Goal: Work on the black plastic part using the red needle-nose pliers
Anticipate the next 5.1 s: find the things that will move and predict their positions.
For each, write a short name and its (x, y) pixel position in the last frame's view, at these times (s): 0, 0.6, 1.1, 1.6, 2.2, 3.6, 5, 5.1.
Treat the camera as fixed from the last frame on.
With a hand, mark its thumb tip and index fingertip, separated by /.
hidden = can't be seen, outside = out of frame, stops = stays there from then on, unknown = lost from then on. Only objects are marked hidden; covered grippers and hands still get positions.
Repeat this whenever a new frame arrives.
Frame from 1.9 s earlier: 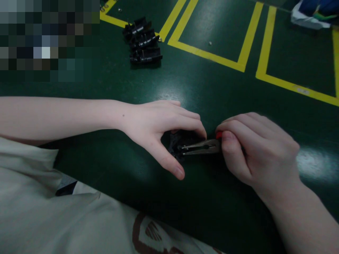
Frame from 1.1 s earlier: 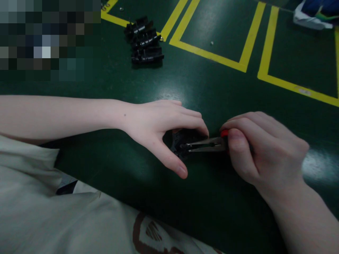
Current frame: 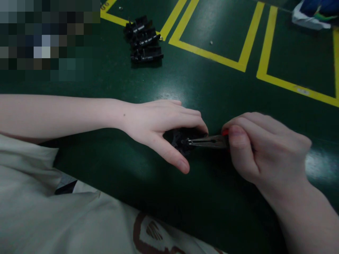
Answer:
right hand: (227, 128)/(223, 138) (226, 130)/(223, 143) (227, 131)/(224, 143) (226, 131)/(225, 143) (225, 131)/(225, 143) (227, 129)/(224, 141) (228, 130)/(225, 145) (225, 130)/(223, 146)

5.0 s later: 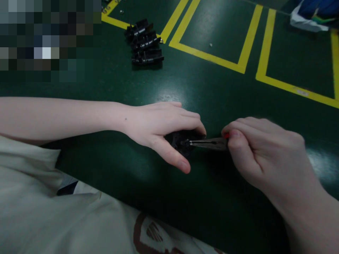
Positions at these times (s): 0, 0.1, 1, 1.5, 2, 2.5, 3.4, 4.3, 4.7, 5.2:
black plastic part: (184, 141) (183, 141) (187, 136) (186, 134) (187, 129) (187, 125) (190, 108) (189, 127) (188, 136) (189, 143)
red needle-nose pliers: (219, 144) (216, 145) (227, 141) (225, 142) (229, 130) (234, 128) (247, 129) (232, 135) (231, 141) (225, 144)
left hand: (190, 175)/(202, 142) (190, 174)/(201, 142) (182, 163)/(221, 128) (178, 148)/(220, 120) (186, 150)/(216, 121) (191, 146)/(218, 121) (199, 132)/(205, 112) (192, 145)/(209, 124) (193, 162)/(214, 137) (199, 167)/(210, 143)
right hand: (227, 131)/(225, 146) (224, 132)/(223, 147) (236, 128)/(229, 138) (234, 128)/(229, 138) (237, 122)/(236, 132) (242, 119)/(239, 129) (260, 117)/(244, 128) (238, 126)/(232, 128) (246, 129)/(232, 134) (241, 131)/(227, 137)

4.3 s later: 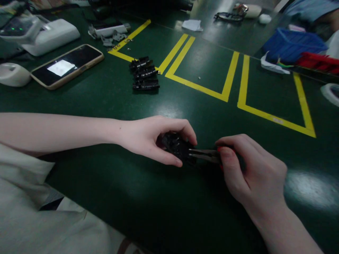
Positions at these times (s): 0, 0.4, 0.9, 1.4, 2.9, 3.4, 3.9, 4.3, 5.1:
black plastic part: (177, 147) (175, 156) (177, 161) (180, 162) (179, 157) (180, 161) stops
red needle-nose pliers: (215, 156) (214, 162) (209, 164) (214, 160) (210, 162) (206, 163) (210, 163) stops
left hand: (179, 165)/(194, 146) (178, 182)/(198, 158) (184, 187)/(196, 163) (187, 184)/(194, 159) (186, 181)/(189, 151) (185, 183)/(172, 157) (185, 180)/(173, 156) (185, 184)/(171, 158) (183, 180)/(172, 157)
right hand: (219, 148)/(216, 150) (225, 152)/(215, 156) (221, 154)/(211, 158) (223, 149)/(216, 156) (220, 149)/(214, 159) (214, 149)/(209, 160) (217, 149)/(211, 161) stops

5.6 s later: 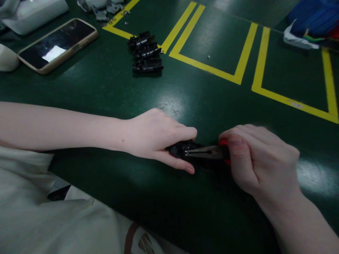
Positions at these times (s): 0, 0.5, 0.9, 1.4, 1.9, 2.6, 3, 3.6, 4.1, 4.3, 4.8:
red needle-nose pliers: (217, 152) (221, 152) (216, 152) (221, 151) (224, 150) (219, 151) (217, 152) (214, 153) (227, 151) (225, 152) (251, 131)
right hand: (228, 136)/(220, 147) (234, 136)/(225, 147) (227, 137)/(219, 147) (233, 136)/(224, 146) (235, 136)/(226, 146) (231, 136)/(222, 148) (229, 137)/(222, 147) (225, 139)/(220, 148) (240, 137)/(226, 144) (245, 136)/(228, 144) (278, 114)/(245, 126)

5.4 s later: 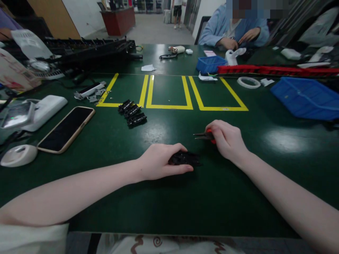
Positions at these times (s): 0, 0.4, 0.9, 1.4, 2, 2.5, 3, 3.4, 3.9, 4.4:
black plastic part: (184, 159) (181, 162) (181, 173) (182, 174) (182, 175) (183, 172) (183, 169) (184, 169) stops
red needle-nose pliers: (208, 135) (216, 146) (207, 156) (203, 163) (199, 163) (199, 164) (201, 159) (201, 159) (203, 156) (205, 155)
left hand: (192, 169)/(187, 155) (191, 175)/(176, 165) (193, 184)/(169, 171) (194, 187)/(173, 172) (192, 188)/(172, 172) (192, 184)/(173, 170) (194, 180)/(174, 168) (195, 181)/(175, 168) (195, 179)/(174, 168) (195, 179)/(176, 166)
right hand: (211, 127)/(207, 133) (221, 135)/(212, 140) (210, 146)/(206, 150) (205, 150)/(203, 157) (198, 152)/(202, 158) (198, 152)/(202, 160) (206, 156)/(206, 158) (204, 157)/(205, 159) (205, 151)/(207, 156) (209, 151)/(208, 154)

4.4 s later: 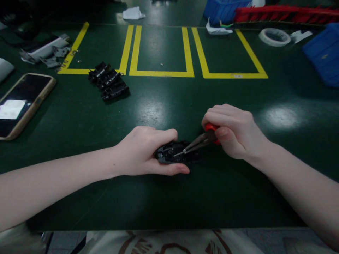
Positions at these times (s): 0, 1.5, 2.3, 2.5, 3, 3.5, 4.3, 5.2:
black plastic part: (177, 153) (166, 121) (178, 130) (180, 133) (179, 141) (173, 145) (170, 145) (165, 140)
red needle-nose pliers: (207, 138) (207, 143) (208, 138) (208, 138) (208, 136) (210, 143) (209, 119) (204, 121)
left hand: (190, 171)/(167, 152) (177, 131)/(180, 96) (177, 156)/(188, 103) (179, 158)/(188, 108) (186, 174)/(193, 121) (179, 166)/(186, 131) (174, 165)/(186, 126) (176, 154)/(172, 129)
right hand: (216, 132)/(211, 136) (214, 133)/(207, 137) (215, 125)/(209, 132) (215, 125)/(210, 132) (214, 123)/(208, 132) (222, 109)/(217, 130) (199, 116)/(208, 115) (194, 128)/(195, 121)

